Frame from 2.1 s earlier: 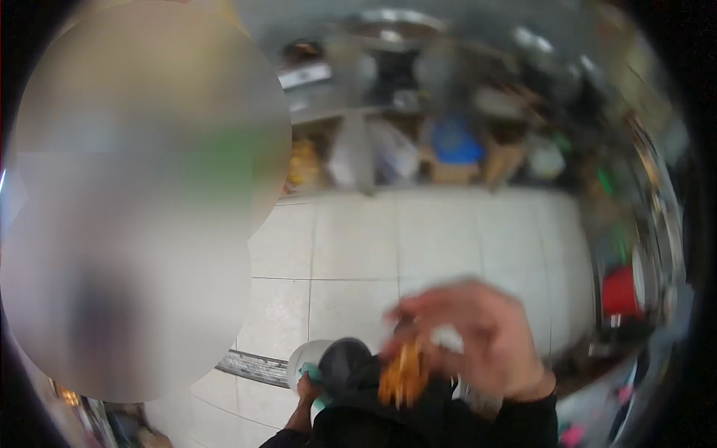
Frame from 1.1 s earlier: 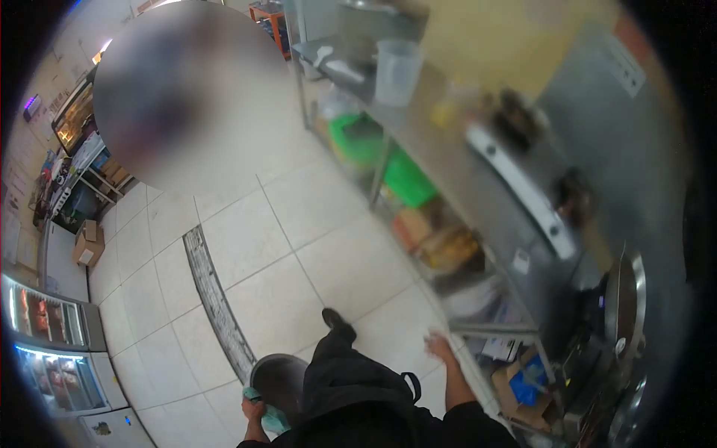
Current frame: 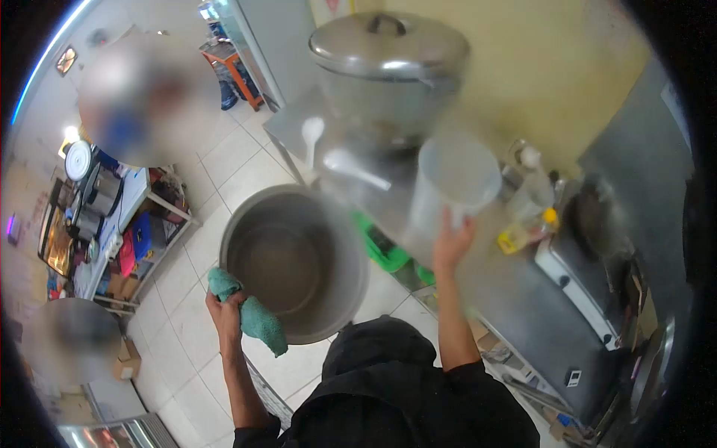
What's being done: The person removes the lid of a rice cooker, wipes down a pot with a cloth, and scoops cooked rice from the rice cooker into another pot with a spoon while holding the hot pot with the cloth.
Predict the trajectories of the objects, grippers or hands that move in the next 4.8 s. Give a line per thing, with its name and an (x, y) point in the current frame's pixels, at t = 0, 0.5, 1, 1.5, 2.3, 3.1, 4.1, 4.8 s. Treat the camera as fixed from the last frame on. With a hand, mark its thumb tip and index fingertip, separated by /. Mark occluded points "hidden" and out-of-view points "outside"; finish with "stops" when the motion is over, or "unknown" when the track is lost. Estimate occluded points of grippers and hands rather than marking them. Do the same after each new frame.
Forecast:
green cloth: (251, 311) (304, 206) (381, 195) (402, 214) (206, 214) (226, 131) (153, 200) (135, 275)
small gray metal pot: (291, 264) (371, 208) (441, 204) (451, 196) (453, 201) stops
clear plastic pitcher: (455, 188) (523, 309) (564, 346) (566, 324) stops
steel rice cooker lid: (388, 45) (388, 45) (388, 45) (388, 45) (388, 45) (385, 48) (196, 80) (130, 199)
left hand: (241, 297)/(235, 286) (314, 183)/(317, 168) (392, 172)/(393, 163) (390, 180)/(389, 185) (198, 201)/(206, 206) (219, 130)/(225, 132) (150, 205)/(152, 203) (133, 278)/(135, 281)
right hand: (440, 211)/(454, 217) (542, 343)/(542, 350) (563, 378)/(560, 383) (562, 349)/(564, 353) (314, 297)/(314, 316) (348, 13)/(361, 12) (175, 70)/(178, 65) (118, 193)/(121, 188)

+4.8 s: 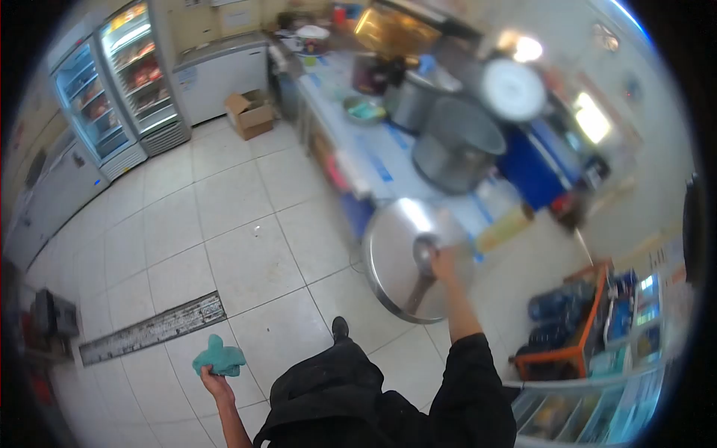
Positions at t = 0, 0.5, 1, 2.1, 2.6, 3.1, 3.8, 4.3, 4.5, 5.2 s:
green cloth: (220, 357) (257, 366) hidden hidden hidden hidden hidden hidden hidden hidden
steel rice cooker lid: (417, 260) (398, 231) hidden hidden hidden hidden hidden hidden hidden hidden
left hand: (210, 364)/(210, 355) (258, 381)/(252, 372) unknown
right hand: (430, 248)/(440, 250) (418, 224)/(421, 219) unknown

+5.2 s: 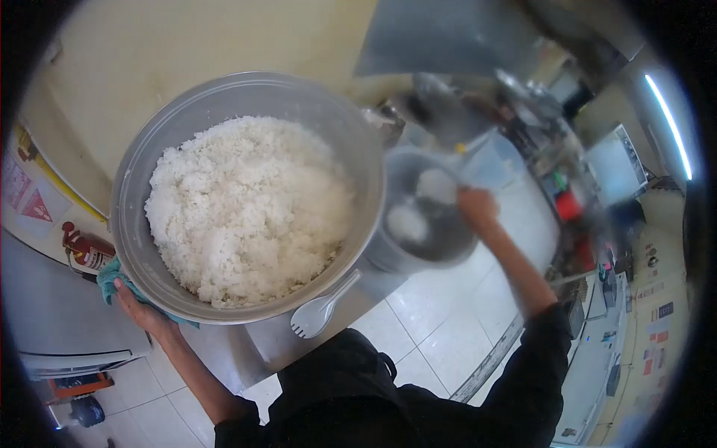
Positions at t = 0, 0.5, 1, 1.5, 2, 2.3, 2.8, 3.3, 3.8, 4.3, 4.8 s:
green cloth: (115, 280) (139, 281) (140, 279) (141, 279) (115, 282) (115, 281) (183, 334) (232, 338) stops
white plastic rice paddle: (440, 187) (317, 137) (284, 205) (313, 177) (455, 171) (455, 169) (448, 169) (347, 110) (266, 152) (287, 212) (370, 168)
left hand: (115, 282)/(121, 267) (115, 284)/(117, 269) (112, 286)/(117, 268) (117, 283)/(117, 269) (116, 284)/(118, 272) (117, 285)/(119, 274) (153, 336)/(157, 328) (202, 342)/(203, 329) (242, 358)/(233, 348) outside outside
right hand: (469, 195)/(469, 193) (351, 124)/(367, 119) (286, 192)/(302, 185) (321, 172)/(334, 168) (480, 192)/(486, 191) (478, 195)/(480, 189) (482, 175)/(486, 171) (395, 120)/(409, 116) (280, 135)/(307, 122) (288, 205)/(318, 189) (398, 155)/(429, 163)

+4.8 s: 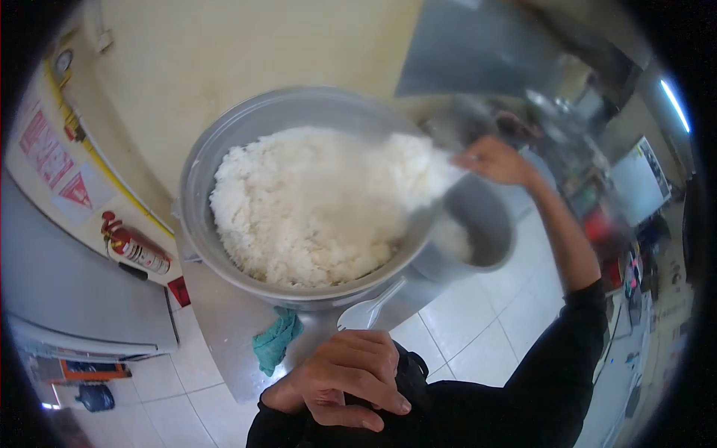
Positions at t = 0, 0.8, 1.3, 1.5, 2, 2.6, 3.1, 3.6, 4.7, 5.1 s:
white plastic rice paddle: (431, 174) (517, 210) (523, 253) (532, 262) (554, 376) (531, 437) (567, 417) (604, 390) (625, 364) (623, 360)
left hand: (379, 432)/(404, 406) (495, 364)/(491, 355) (556, 413)/(565, 401) (591, 429)/(594, 424) (633, 409)/(626, 408) (630, 329)/(628, 329) (598, 332)/(596, 333) (612, 320)/(611, 321) (620, 327)/(619, 328) (631, 325)/(629, 325)
right hand: (456, 162)/(479, 170) (535, 236)/(538, 239) (534, 282)/(530, 291) (540, 294)/(535, 299) (551, 390)/(541, 396) (527, 438)/(523, 437) (564, 416)/(562, 414) (602, 390)/(600, 389) (624, 365)/(622, 365) (623, 362)/(621, 362)

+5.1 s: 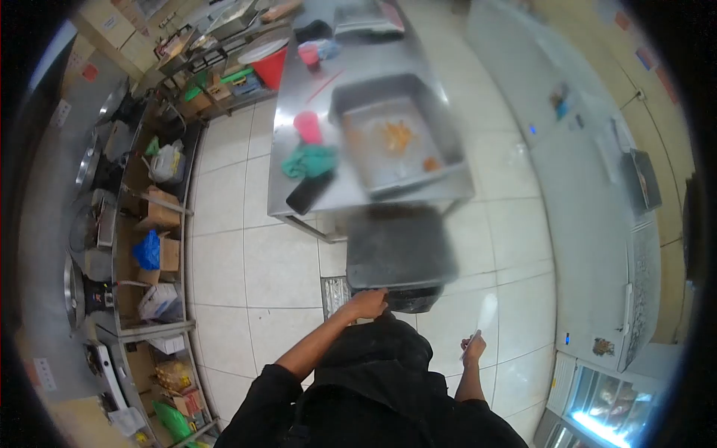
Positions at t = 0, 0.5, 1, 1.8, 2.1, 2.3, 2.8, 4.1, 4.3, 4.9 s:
white plastic rice paddle: (486, 315) (486, 342) (478, 359) (407, 338) (301, 356) (262, 345) (157, 403) outside hidden outside
small pale food morsel: hidden hidden hidden (186, 352) (190, 410) (181, 419) outside hidden hidden hidden
left hand: (382, 304)/(386, 290) (392, 146)/(384, 138) (395, 144)/(388, 140) (188, 360)/(190, 357) (192, 415)/(193, 412) (182, 423)/(183, 420) outside unknown
right hand: (481, 330)/(470, 337) (478, 355)/(467, 360) (470, 371)/(458, 374) (415, 350)/(415, 359) (310, 364)/(321, 368) (269, 350)/(278, 351) (158, 397)/(161, 394) outside unknown

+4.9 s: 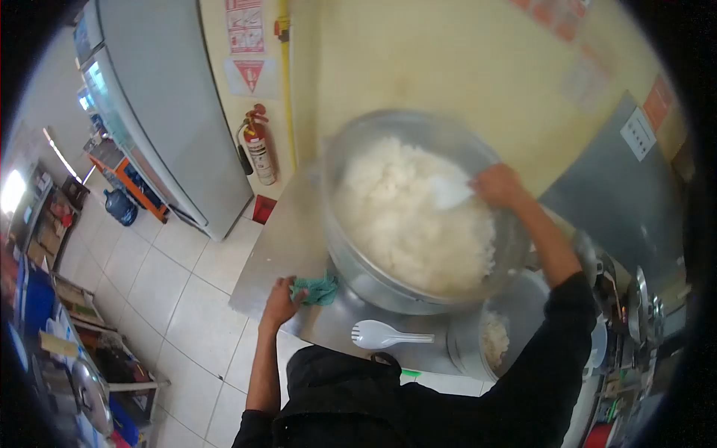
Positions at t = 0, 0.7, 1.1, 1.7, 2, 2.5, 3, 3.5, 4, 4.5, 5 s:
green cloth: (315, 290) (320, 287) (321, 287) (319, 289) (307, 286) (303, 192) (311, 182) (318, 188) stops
white plastic rice paddle: (451, 192) (427, 232) (484, 236) (520, 340) (566, 293) (476, 193) (460, 194) (444, 196) (420, 232) (530, 243) (523, 344)
left hand: (305, 289)/(297, 275) (308, 284)/(304, 278) (309, 286)/(305, 279) (309, 289)/(307, 281) (293, 273)/(297, 275) (277, 181)/(295, 172) (305, 173)/(311, 170) stops
right hand: (474, 183)/(489, 186) (438, 224)/(456, 230) (502, 230)/(511, 248) (543, 358)/(548, 359) (576, 327)/(579, 335) (494, 195)/(508, 202) (451, 181)/(470, 188) (450, 188)/(470, 197) (434, 219)/(451, 232) (559, 271)/(564, 284) (548, 357)/(548, 359)

